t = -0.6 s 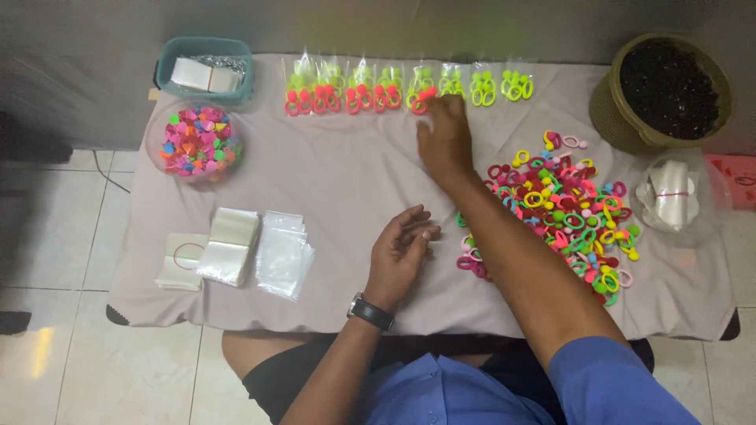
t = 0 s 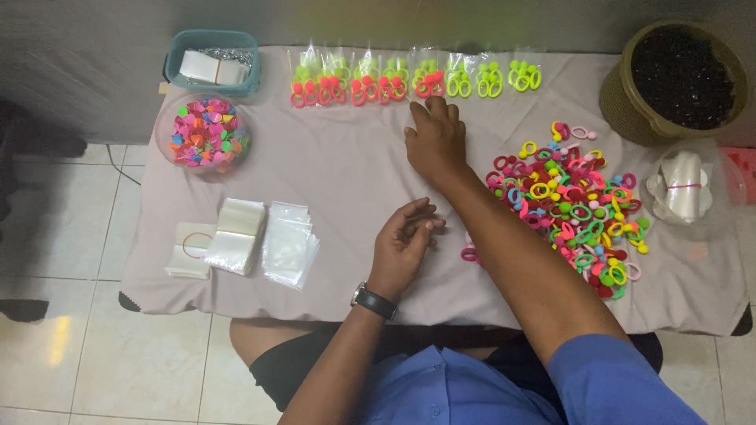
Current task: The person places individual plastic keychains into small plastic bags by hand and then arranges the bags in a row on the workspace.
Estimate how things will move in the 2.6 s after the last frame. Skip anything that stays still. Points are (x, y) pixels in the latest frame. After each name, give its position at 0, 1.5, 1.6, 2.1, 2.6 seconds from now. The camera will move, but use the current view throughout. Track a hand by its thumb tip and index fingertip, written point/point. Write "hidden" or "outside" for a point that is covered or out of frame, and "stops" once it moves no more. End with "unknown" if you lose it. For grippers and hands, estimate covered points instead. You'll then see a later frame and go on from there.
left hand: (429, 225)/(428, 200) (367, 130)/(344, 86) (370, 132)/(347, 86) (396, 142)/(382, 104) (416, 151)/(408, 114)
right hand: (412, 132)/(414, 108) (484, 290)/(477, 281) stops

